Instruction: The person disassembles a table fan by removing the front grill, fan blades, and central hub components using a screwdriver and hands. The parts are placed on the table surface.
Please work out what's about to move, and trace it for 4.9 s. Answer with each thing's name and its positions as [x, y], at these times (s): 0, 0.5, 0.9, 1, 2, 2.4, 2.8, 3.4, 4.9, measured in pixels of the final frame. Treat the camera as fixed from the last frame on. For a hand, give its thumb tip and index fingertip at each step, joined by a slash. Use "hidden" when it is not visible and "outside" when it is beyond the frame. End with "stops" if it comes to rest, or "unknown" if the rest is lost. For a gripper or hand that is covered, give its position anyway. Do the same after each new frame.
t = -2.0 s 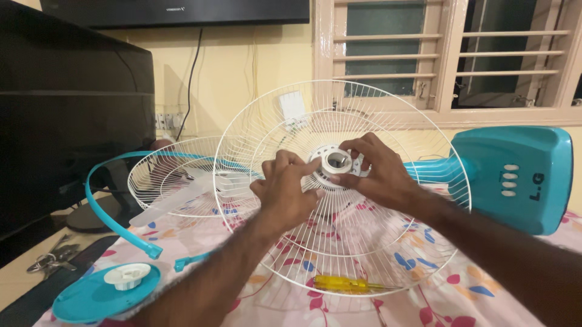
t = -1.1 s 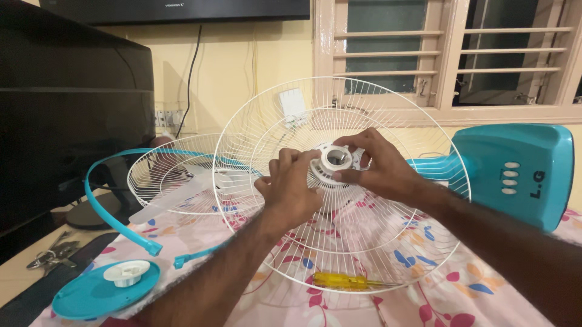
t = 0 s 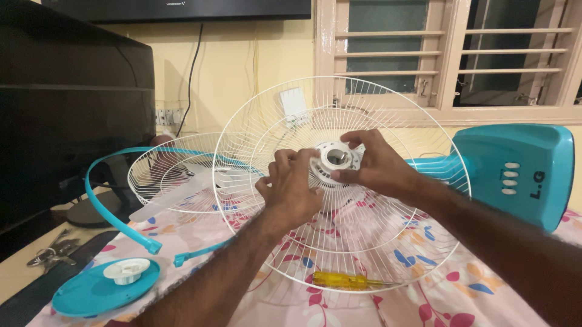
right hand: [337, 180]/[344, 144] [343, 178]/[335, 146] [333, 180]/[348, 151] [339, 179]/[343, 150] [333, 180]/[350, 150] [339, 180]/[340, 147] [336, 181]/[342, 148] [331, 180]/[347, 147] [342, 178]/[354, 154]

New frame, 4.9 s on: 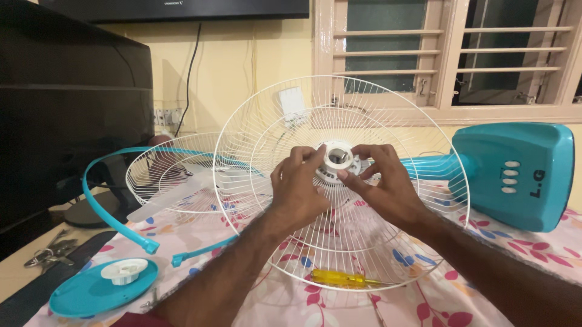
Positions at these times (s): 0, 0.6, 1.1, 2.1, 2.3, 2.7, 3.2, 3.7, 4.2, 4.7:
left hand: [322, 199]/[323, 150] [322, 198]/[323, 150] [320, 194]/[315, 146] [321, 192]/[321, 154] [321, 192]/[321, 159] [318, 197]/[319, 142] [318, 194]/[314, 146] [332, 174]/[321, 144] [343, 175]/[317, 163] [319, 175]/[320, 151]
right hand: [340, 177]/[352, 153] [341, 178]/[353, 154] [332, 186]/[351, 143] [337, 192]/[347, 144] [336, 193]/[342, 140] [347, 198]/[350, 150] [341, 190]/[348, 140] [347, 171]/[345, 148] [351, 161]/[346, 150] [329, 179]/[347, 152]

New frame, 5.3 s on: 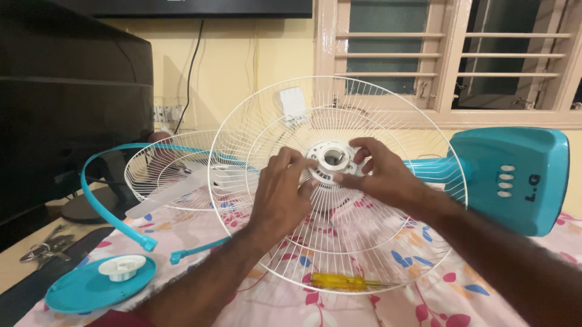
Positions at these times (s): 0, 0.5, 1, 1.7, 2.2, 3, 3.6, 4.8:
left hand: [313, 184]/[313, 161] [315, 187]/[320, 164] [310, 200]/[312, 144] [313, 203]/[316, 147] [310, 208]/[314, 150] [311, 205]/[312, 144] [316, 211]/[313, 141] [321, 218]/[313, 144]
right hand: [338, 177]/[347, 143] [336, 176]/[338, 147] [351, 171]/[348, 150] [341, 185]/[349, 150] [338, 192]/[343, 148] [344, 196]/[350, 160] [342, 195]/[349, 155] [343, 196]/[350, 150]

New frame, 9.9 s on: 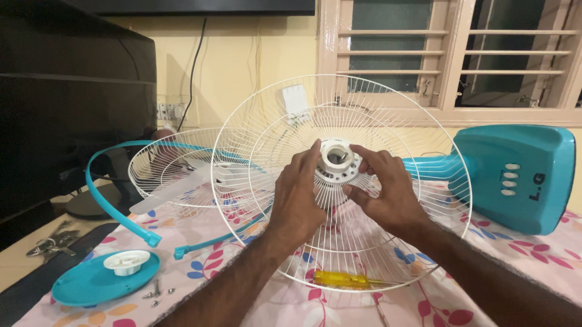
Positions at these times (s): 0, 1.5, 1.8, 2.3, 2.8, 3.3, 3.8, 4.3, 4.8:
left hand: [319, 212]/[316, 143] [331, 221]/[315, 141] [333, 224]/[315, 141] [324, 214]/[318, 144] [330, 223]/[317, 143] [325, 217]/[316, 144] [324, 217]/[317, 143] [329, 222]/[314, 144] [331, 220]/[311, 141]

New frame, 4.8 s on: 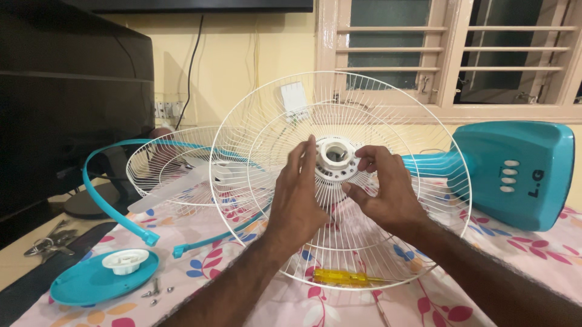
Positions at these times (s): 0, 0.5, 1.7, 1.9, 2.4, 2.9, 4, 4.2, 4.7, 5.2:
white plastic ring nut: [336, 153] [336, 153] [336, 161] [337, 159] [339, 161] [335, 158] [113, 250] [127, 247] [132, 253] [138, 259]
left hand: [330, 217]/[310, 139] [334, 219]/[312, 134] [335, 191]/[324, 145] [332, 181]/[329, 150] [330, 183]/[336, 169] [319, 178]/[332, 161] [98, 261]/[97, 248] [116, 264]/[115, 252] [182, 181]/[190, 165] [336, 197]/[324, 164]
right hand: [345, 190]/[356, 154] [344, 191]/[358, 154] [342, 184]/[349, 149] [345, 181]/[348, 152] [348, 182]/[360, 135] [346, 185]/[358, 149] [348, 187]/[350, 166] [349, 187]/[350, 167] [348, 187]/[350, 168] [346, 187]/[348, 155]

